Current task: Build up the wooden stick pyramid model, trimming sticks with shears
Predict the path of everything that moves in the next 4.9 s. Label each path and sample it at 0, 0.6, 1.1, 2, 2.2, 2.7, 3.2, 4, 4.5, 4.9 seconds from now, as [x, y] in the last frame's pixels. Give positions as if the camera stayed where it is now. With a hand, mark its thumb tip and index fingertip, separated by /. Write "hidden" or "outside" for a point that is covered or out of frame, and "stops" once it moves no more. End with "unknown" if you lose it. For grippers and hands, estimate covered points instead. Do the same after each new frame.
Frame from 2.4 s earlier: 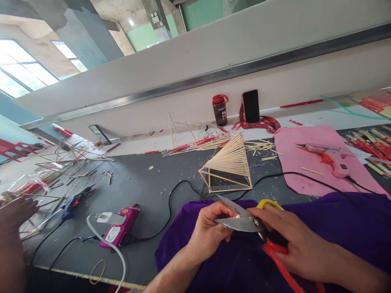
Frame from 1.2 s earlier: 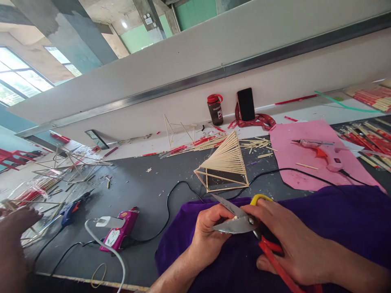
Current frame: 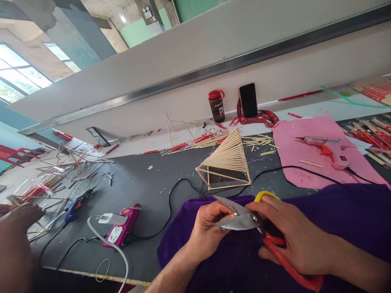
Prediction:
short wooden stick: [235, 215] [236, 217] [236, 221] [236, 222] [235, 220] [236, 222] stops
left hand: [236, 223]/[236, 224] [237, 223]/[236, 227] [239, 229]/[238, 232] [241, 230]/[236, 232] [242, 231]/[234, 227] [238, 229]/[237, 232] [242, 225]/[240, 231] stops
right hand: [265, 247]/[247, 213] [264, 252]/[247, 214] [270, 243]/[245, 216] [274, 239]/[246, 215] [273, 237]/[246, 214] [272, 236]/[246, 214] [263, 247]/[246, 215] [272, 239]/[244, 216] [262, 244]/[245, 214] [269, 241]/[245, 218]

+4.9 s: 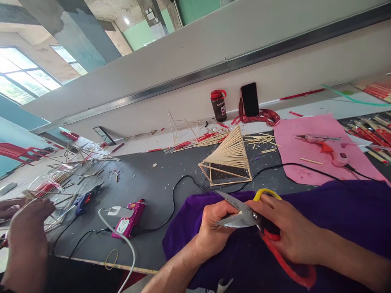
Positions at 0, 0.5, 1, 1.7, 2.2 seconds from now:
shears with red and yellow handles: [256, 216] [256, 215] [254, 213] [256, 217] [263, 207]
short wooden stick: [239, 213] [239, 211] [238, 210] [238, 215] [229, 205]
left hand: [241, 218]/[240, 223] [240, 217]/[241, 222] [239, 215]/[240, 220] [242, 218]/[241, 225] [232, 206]/[233, 209]
right hand: [268, 233]/[245, 210] [269, 229]/[244, 207] [260, 236]/[243, 207] [272, 233]/[243, 210] [260, 217]/[247, 198]

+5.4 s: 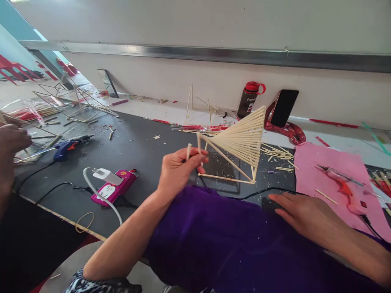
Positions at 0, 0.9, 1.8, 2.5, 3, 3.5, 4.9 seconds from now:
wooden stick pyramid model: [235, 148] [215, 130] [210, 123] [220, 131] [208, 129] stops
short wooden stick: [188, 152] [165, 138] [164, 138] [175, 146] [171, 146] [171, 148] [169, 151]
left hand: [204, 156]/[206, 154] [182, 140]/[183, 138] [182, 140]/[184, 137] [191, 146]/[193, 145] [186, 146]/[188, 146] stops

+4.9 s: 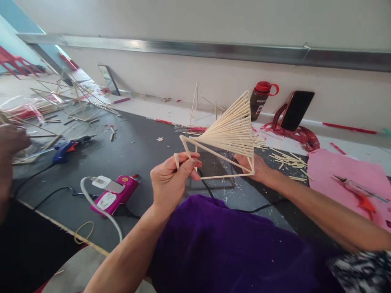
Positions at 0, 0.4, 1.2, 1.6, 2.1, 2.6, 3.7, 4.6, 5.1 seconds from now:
wooden stick pyramid model: [226, 141] [228, 141] [235, 148] [233, 151] [235, 156] [239, 158] stops
short wooden stick: [177, 161] [179, 160] [187, 163] [189, 165] [195, 166] [199, 167] [200, 169] [205, 174] [205, 173]
left hand: [194, 159]/[196, 155] [196, 159]/[199, 156] [203, 161]/[206, 158] [203, 164]/[206, 163] [207, 166]/[209, 164] [210, 166]/[213, 164] [210, 167]/[214, 168] [212, 172]/[217, 175] [213, 172]/[217, 172]

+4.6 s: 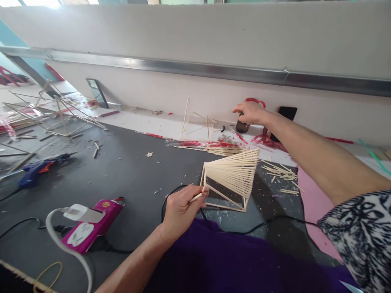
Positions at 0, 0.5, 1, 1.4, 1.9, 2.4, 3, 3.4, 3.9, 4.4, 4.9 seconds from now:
wooden stick pyramid model: [231, 179] [231, 180] [232, 183] [237, 185] [233, 187] [226, 158] [225, 154] [216, 149] [211, 142] [212, 145] [211, 152]
short wooden stick: [197, 197] [197, 195] [197, 191] [207, 194] [197, 186] [177, 169] [175, 168] [168, 166] [164, 167] [161, 169] [158, 171]
left hand: [205, 193]/[210, 196] [206, 193]/[210, 193] [207, 190]/[209, 185] [214, 194]/[216, 196] [201, 188]/[208, 188] [190, 169]/[196, 167] [190, 166]/[196, 166] [182, 165]/[188, 163] [180, 162]/[185, 161] [175, 164]/[181, 161] [172, 165]/[178, 162]

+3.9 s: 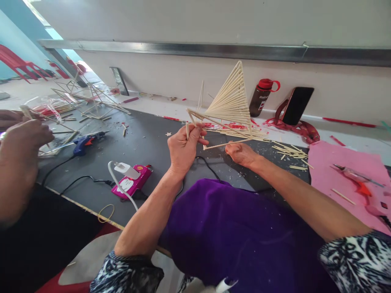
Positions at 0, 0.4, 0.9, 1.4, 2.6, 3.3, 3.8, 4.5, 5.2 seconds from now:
wooden stick pyramid model: [226, 110] [227, 113] [225, 121] [220, 119] [213, 120] [216, 118] [216, 121] [231, 124] [222, 120]
short wooden stick: [187, 131] [184, 133] [181, 136] [178, 135] [175, 137] [177, 136] [178, 138] [195, 141] [182, 138]
left hand: [200, 127]/[203, 128] [196, 128]/[200, 128] [193, 131]/[197, 131] [191, 130]/[195, 131] [189, 130]/[192, 131] [190, 130]/[193, 131] [193, 132]/[196, 133] [206, 137]/[209, 137] [195, 132]/[198, 132]
right hand: [225, 157]/[224, 151] [238, 145]/[238, 140] [230, 146]/[228, 141] [236, 144]/[235, 139] [233, 143]/[233, 139] [247, 148]/[244, 150] [257, 162]/[254, 164] [258, 162]/[255, 165] [246, 150]/[244, 144]

